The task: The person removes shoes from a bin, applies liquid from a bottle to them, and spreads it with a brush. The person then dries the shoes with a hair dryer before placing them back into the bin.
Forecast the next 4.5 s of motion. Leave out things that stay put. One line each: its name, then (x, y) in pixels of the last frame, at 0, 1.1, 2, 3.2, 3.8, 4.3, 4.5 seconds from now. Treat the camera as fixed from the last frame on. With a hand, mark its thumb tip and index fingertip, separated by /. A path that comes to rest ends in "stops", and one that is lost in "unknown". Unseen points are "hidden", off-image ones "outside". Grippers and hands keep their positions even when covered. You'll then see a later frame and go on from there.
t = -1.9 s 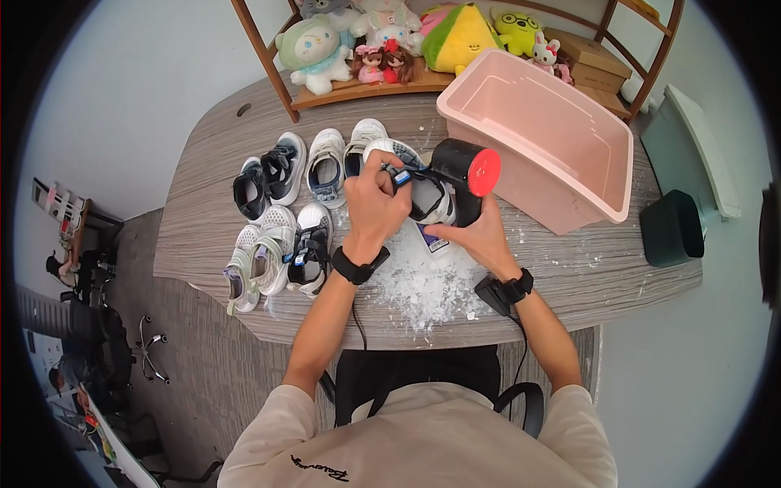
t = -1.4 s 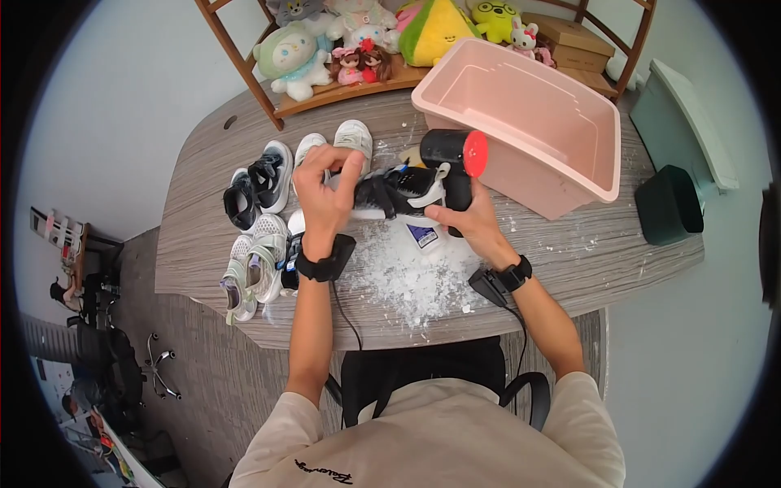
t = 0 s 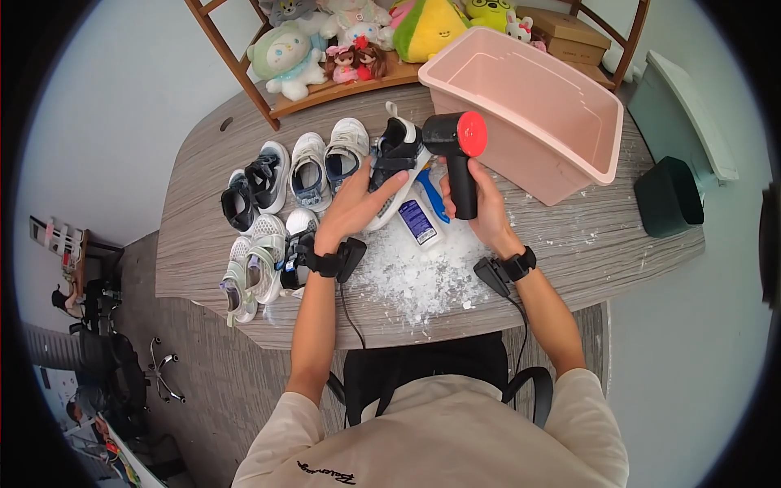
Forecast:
black mesh sneaker with white toe: (394, 168) (379, 155) (395, 177) (377, 166) (401, 191) (402, 202) (401, 198)
black and red hair dryer: (456, 144) (422, 174) (458, 142) (456, 158) (478, 148) (475, 144) (454, 150)
left hand: (404, 175)/(380, 166) (377, 155)/(375, 156) (392, 195)/(381, 165) (386, 155)/(380, 147) (359, 155)/(389, 162) (408, 201)/(396, 165) (403, 193)/(389, 163)
right hand: (474, 157)/(443, 160) (442, 187)/(418, 193) (478, 155)/(448, 162) (419, 200)/(434, 183) (445, 173)/(456, 168) (468, 155)/(456, 161) (471, 159)/(443, 171)

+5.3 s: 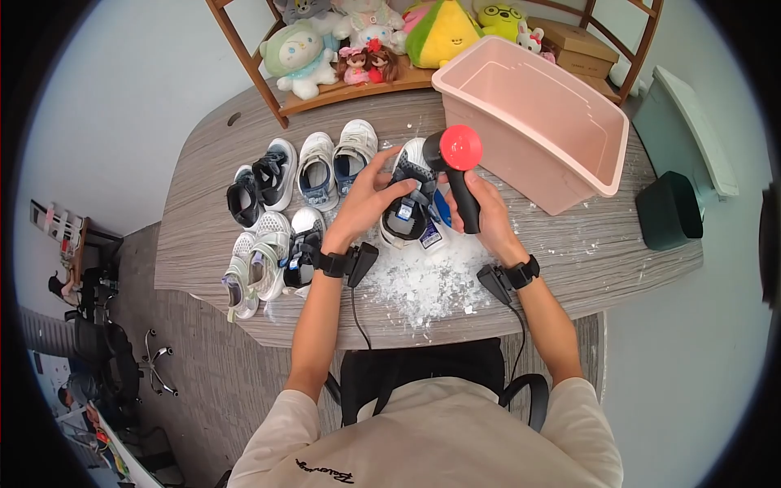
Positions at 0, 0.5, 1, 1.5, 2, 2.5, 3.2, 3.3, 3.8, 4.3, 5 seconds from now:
black mesh sneaker with white toe: (409, 195) (387, 170) (393, 176) (383, 191) (363, 234) (351, 260) (354, 264) (354, 264) (354, 264) (354, 264) (304, 252)
black mesh sneaker with white toe: (304, 248) (304, 248) (304, 248) (304, 248) (304, 248) (304, 248) (305, 248) (305, 247) (289, 228) (385, 248) (344, 247)
black and red hair dryer: (454, 157) (443, 165) (455, 166) (453, 166) (446, 164) (447, 165) (454, 172) stops
left hand: (414, 186)/(403, 152) (376, 154)/(367, 139) (390, 161)/(380, 144) (387, 185)/(373, 150) (366, 218)/(340, 172) (346, 238)/(332, 198) (326, 273)/(317, 252) (325, 277)/(319, 253) (314, 270)/(304, 254) (401, 290)/(403, 274) (360, 282)/(359, 264)
right hand: (472, 169)/(442, 180) (468, 171)/(435, 195) (440, 195)/(443, 191) (439, 195)/(443, 192) (446, 194)/(452, 189) (447, 193)/(452, 190) (461, 197)/(473, 181) (461, 199)/(473, 183) (463, 199)/(475, 180) stops

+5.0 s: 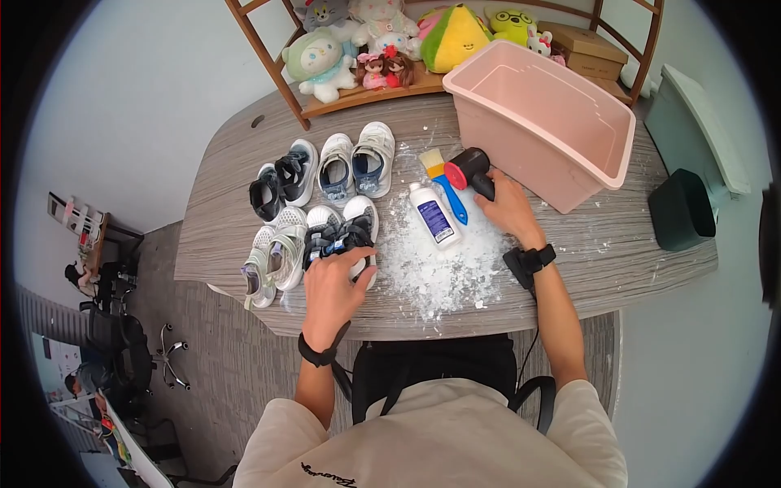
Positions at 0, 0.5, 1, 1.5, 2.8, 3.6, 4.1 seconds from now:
black mesh sneaker with white toe: (358, 234) (385, 223) (403, 179) (405, 168) (389, 178) (387, 165) (394, 137)
blue-handled brush: (442, 181) (442, 181) (442, 181) (447, 183) (458, 177) (458, 158) (451, 124)
left hand: (373, 270)/(372, 253) (390, 259)/(386, 236) (409, 210)/(408, 188) (418, 200)/(417, 176) (413, 219)/(406, 175) (415, 193)/(398, 151) (428, 149)/(411, 117)
right hand: (478, 196)/(490, 177) (478, 195)/(491, 180) (459, 219)/(454, 207) (457, 229)/(459, 215) (464, 179)/(466, 177) (466, 167)/(465, 157) (457, 120)/(460, 120)

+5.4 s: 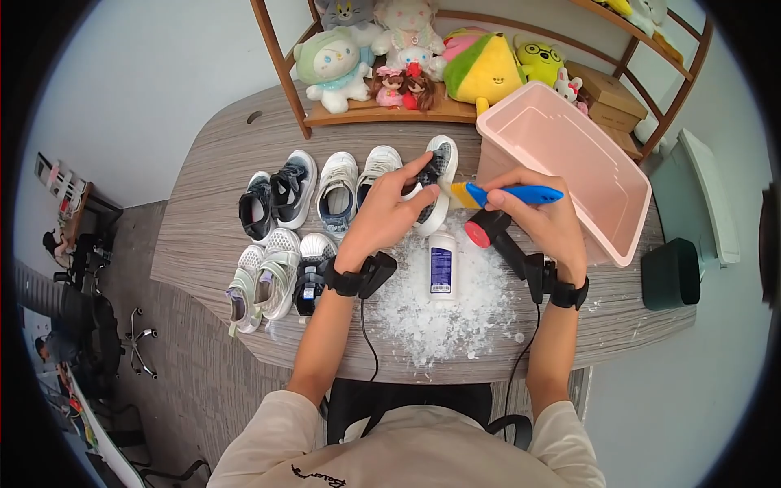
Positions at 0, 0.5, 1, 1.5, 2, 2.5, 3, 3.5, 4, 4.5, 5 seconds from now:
black mesh sneaker with white toe: (431, 183) (433, 184) (432, 229) (440, 207) (434, 247) (447, 240) (461, 224) (456, 225) (451, 234) stops
blue-handled brush: (493, 195) (497, 200) (510, 222) (510, 211) (522, 233) (518, 232) (517, 222) (506, 214) (487, 231) (487, 252) (478, 279)
left hand: (436, 188)/(427, 152) (422, 194)/(436, 160) (428, 223)/(444, 199) (428, 208)/(441, 175) (420, 241)/(449, 215) (426, 245)/(450, 213) (438, 242)/(456, 200) (441, 237)/(453, 199) (444, 235)/(449, 215) (429, 226)/(436, 209) (432, 249)/(439, 232)
right hand: (491, 195)/(490, 188) (502, 189)/(498, 190) (520, 198)/(510, 200) (522, 186)/(511, 188) (531, 202)/(521, 208) (539, 199)/(533, 211) (528, 178)/(523, 201) (503, 166)/(498, 163) (491, 187)/(477, 178) (497, 208)/(481, 191) (468, 231)/(454, 239)

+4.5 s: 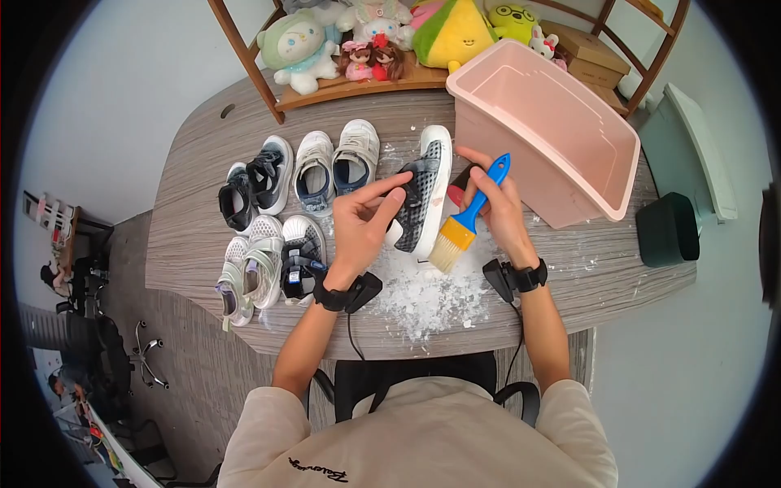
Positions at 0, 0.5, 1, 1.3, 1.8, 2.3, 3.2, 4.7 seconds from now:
black mesh sneaker with white toe: (422, 193) (425, 198) (431, 195) (410, 209) (389, 205) (395, 207) (389, 208) (420, 223)
blue-handled brush: (470, 215) (463, 243) (465, 254) (443, 263) (457, 208) (460, 196) (470, 213) (478, 209)
left hand: (404, 193)/(410, 174) (411, 216)/(417, 198) (399, 209)/(396, 181) (425, 225)/(400, 166) (386, 184)/(391, 182) (378, 180)/(395, 183) (383, 179)/(387, 182) (406, 205)/(432, 195)
right hand: (475, 168)/(458, 152) (447, 194)/(434, 204) (443, 212)/(431, 200) (423, 225)/(417, 224) (477, 171)/(466, 176) (463, 194)/(457, 186) (463, 183)/(448, 204) (485, 168)/(456, 168)

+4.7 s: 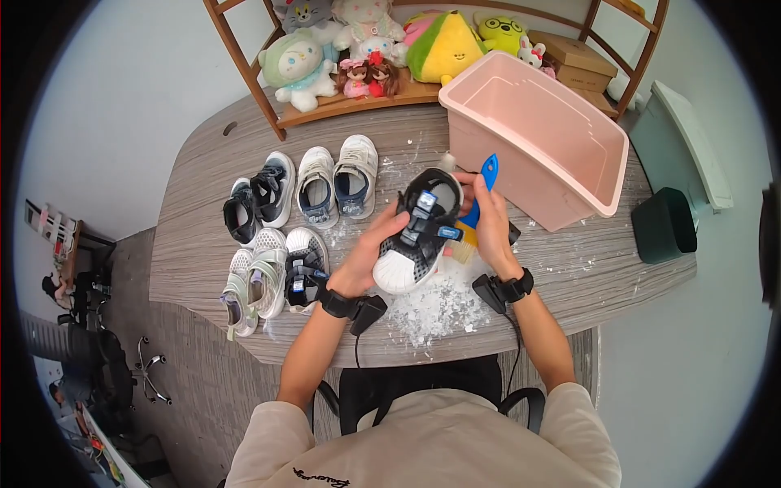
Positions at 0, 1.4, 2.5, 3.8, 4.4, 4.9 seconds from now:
black mesh sneaker with white toe: (419, 229) (399, 223) (387, 202) (371, 199) (376, 211) (370, 209)
blue-handled brush: (473, 213) (471, 167) (456, 191) (449, 214) (469, 190) (457, 249)
left hand: (404, 212)/(429, 203) (370, 198)/(399, 200) (384, 196)/(387, 188) (381, 199)/(375, 187) (358, 187)/(382, 186) (349, 185)/(374, 181)
right hand: (478, 174)/(451, 176) (489, 173)/(475, 164) (481, 176)/(462, 187) (473, 188)/(457, 204) (498, 167)/(474, 181) (443, 213)/(452, 219)

